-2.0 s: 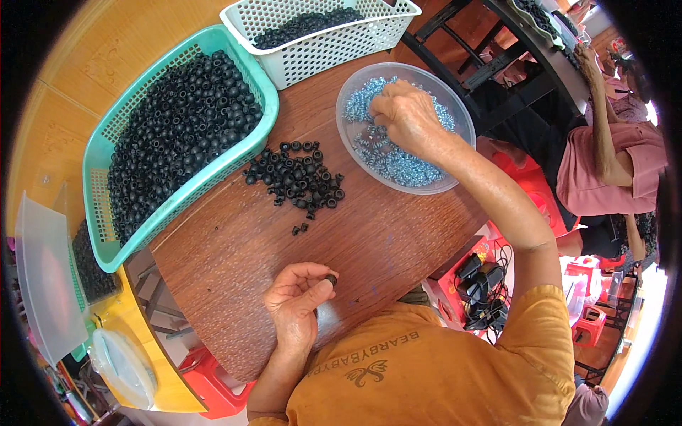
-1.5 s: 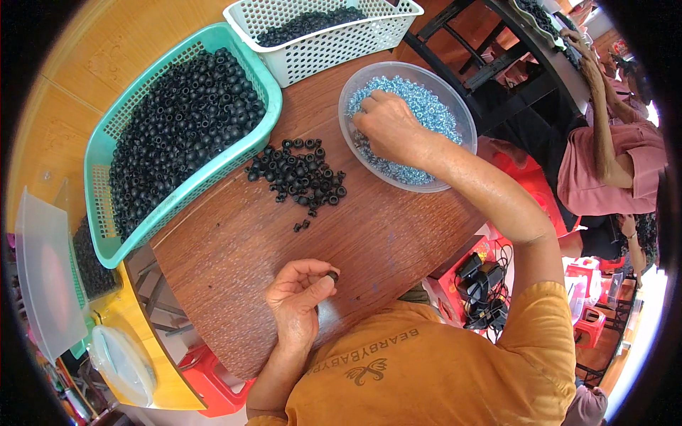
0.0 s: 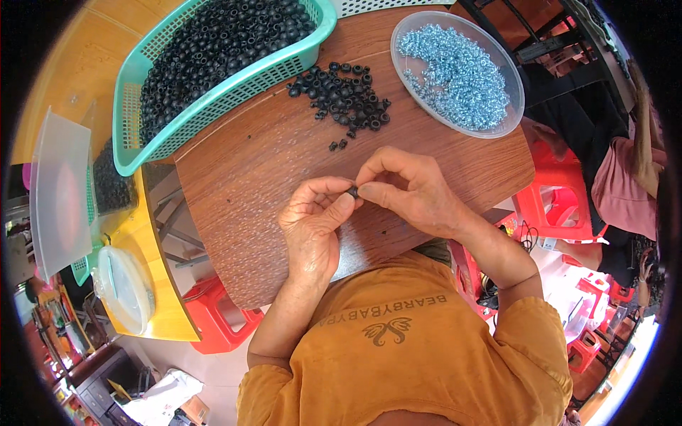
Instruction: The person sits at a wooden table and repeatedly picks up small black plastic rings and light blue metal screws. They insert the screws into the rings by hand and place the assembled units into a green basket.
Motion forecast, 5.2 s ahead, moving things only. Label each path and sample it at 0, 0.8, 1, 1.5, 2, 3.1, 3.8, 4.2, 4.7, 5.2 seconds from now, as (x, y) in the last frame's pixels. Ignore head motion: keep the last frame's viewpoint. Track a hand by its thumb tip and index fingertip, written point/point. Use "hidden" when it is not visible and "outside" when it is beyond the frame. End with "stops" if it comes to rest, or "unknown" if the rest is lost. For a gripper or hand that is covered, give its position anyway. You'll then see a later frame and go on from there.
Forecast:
black plastic ring: (353, 192) (337, 201) (336, 198) (342, 190) (344, 192) (347, 187) (354, 188) (355, 185) stops
small black plastic plug: (342, 144) (346, 165) (347, 171) (349, 187) hidden (354, 187) (360, 188) hidden hidden hidden
left hand: (350, 197)/(342, 184) (333, 203)/(328, 193) (331, 199)/(327, 190) (341, 196)/(333, 182) (340, 197)/(329, 182) (343, 194)/(335, 180) (351, 193)/(342, 182) (347, 189)/(342, 179) stops
right hand: (364, 193)/(364, 186) (356, 152)/(353, 147) (354, 154)/(354, 151) (355, 195)/(359, 179) (356, 203)/(363, 188) (362, 194)/(364, 180) (370, 192)/(374, 185) (371, 198)/(372, 178) (370, 191)/(371, 171) (375, 188)/(377, 179)

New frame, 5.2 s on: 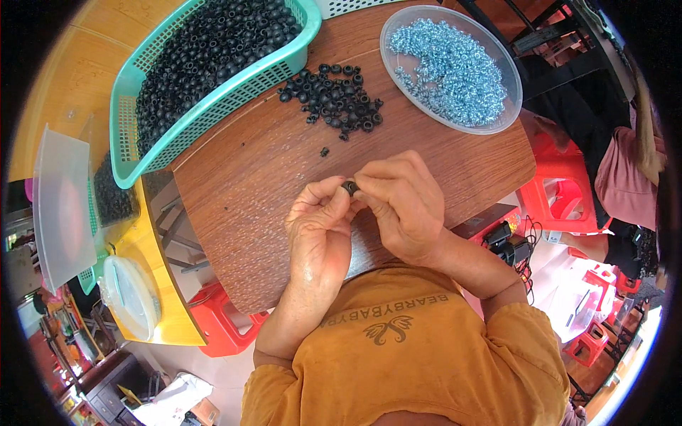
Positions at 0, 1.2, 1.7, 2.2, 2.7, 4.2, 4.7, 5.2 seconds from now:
left hand: (340, 193)/(334, 182) (342, 190)/(337, 179) (342, 190)/(339, 179) (347, 193)/(340, 184) (331, 191)/(331, 183) (146, 87)/(345, 61) (109, 72)/(301, 36) (281, 119)/(285, 103)
right hand: (368, 192)/(368, 183) (365, 189)/(369, 174) (364, 190)/(371, 172) (365, 202)/(369, 187) (362, 202)/(359, 176) (398, 183)/(399, 173) (392, 170)/(392, 161) (391, 166)/(392, 158)

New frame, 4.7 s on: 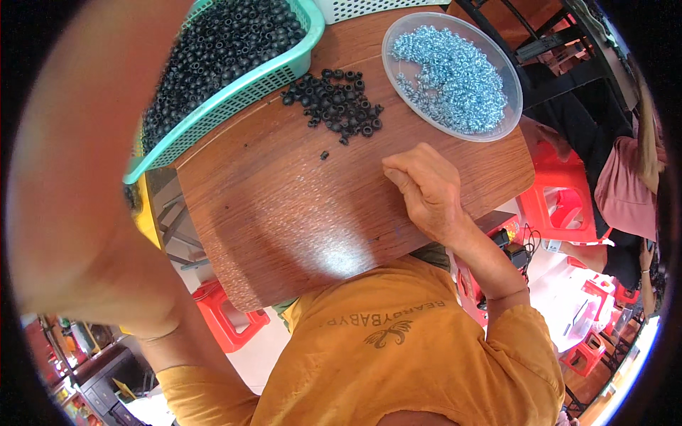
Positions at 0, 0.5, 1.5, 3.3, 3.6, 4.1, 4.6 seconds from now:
black plastic ring: hidden hidden (324, 168) (340, 201) (339, 200) (341, 200) (348, 193)
left hand: (146, 70)/(305, 49) (287, 119)/(292, 104) (311, 170)/(312, 161) (332, 200)/(327, 196) (333, 199)/(328, 195) (336, 201)/(329, 196) (342, 195)/(338, 187)
right hand: (392, 174)/(393, 165) (392, 170)/(393, 162) (351, 174)/(350, 161) (445, 79)/(437, 73) (446, 78)/(435, 72) (427, 80)/(422, 77) (419, 102)/(416, 98)

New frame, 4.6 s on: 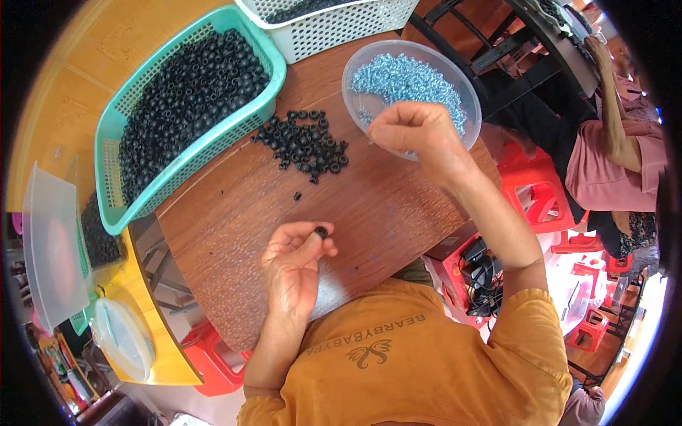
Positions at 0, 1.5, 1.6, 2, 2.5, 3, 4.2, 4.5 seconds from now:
black plastic ring: (321, 232) (296, 233) (297, 232) (307, 231) (310, 225) (318, 224) (324, 218) hidden
small black plastic plug: (297, 196) (298, 210) (298, 210) hidden hidden hidden hidden hidden
left hand: (315, 235)/(311, 227) (289, 237)/(283, 231) (290, 237)/(284, 230) (302, 233)/(295, 227) (305, 230)/(298, 221) (314, 227)/(309, 219) (316, 221)/(312, 212) (310, 244)/(305, 227)
right hand: (376, 136)/(373, 131) (313, 211)/(307, 206) (314, 214)/(309, 208) (325, 232)/(320, 230) (327, 224)/(324, 220) (335, 223)/(329, 220) (331, 222)/(329, 207) (332, 130)/(326, 109)

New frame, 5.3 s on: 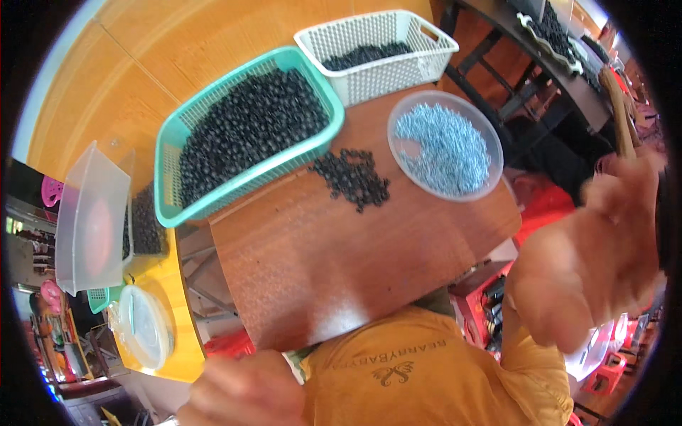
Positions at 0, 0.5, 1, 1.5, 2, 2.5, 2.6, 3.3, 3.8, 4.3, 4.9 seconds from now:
pile of black plastic rings: (352, 178) (352, 178) (352, 178) (352, 178) (352, 178) (352, 178) (352, 178) (352, 178) (352, 178) (352, 178) (334, 179)

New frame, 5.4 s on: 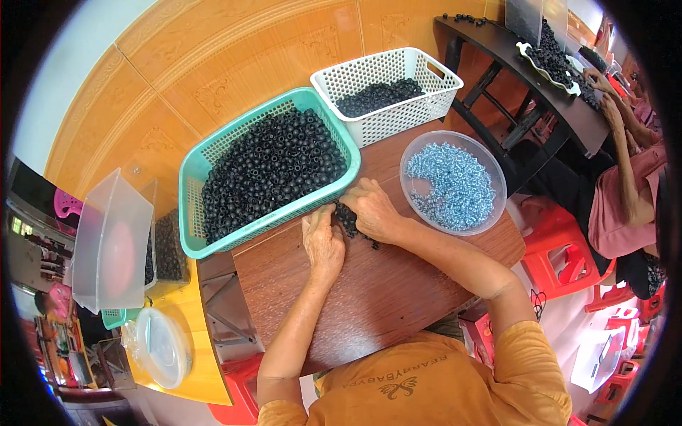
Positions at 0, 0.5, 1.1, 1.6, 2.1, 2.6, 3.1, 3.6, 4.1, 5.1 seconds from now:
black plastic ring: hidden hidden hidden hidden hidden hidden (378, 279) (370, 288) (370, 294) (372, 300)
pile of black plastic rings: (346, 219) (348, 223) (357, 233) (359, 234) (369, 229) stops
left hand: (331, 231)/(332, 206) (333, 224)/(334, 203) (342, 227)/(348, 211) (333, 256)/(345, 222) (328, 267)/(329, 231) (335, 288)/(336, 261) (374, 281)/(371, 273) (361, 286)/(366, 280) (370, 298)/(368, 284) (370, 302)/(369, 290)
right hand: (357, 208)/(345, 202) (352, 209)/(346, 206) (364, 218)/(357, 216) (374, 214)/(367, 210) (394, 253)/(387, 244) (391, 262)/(387, 259) (383, 285)/(384, 275) (380, 292)/(379, 280) (382, 295)/(383, 286) (384, 309)/(381, 296)

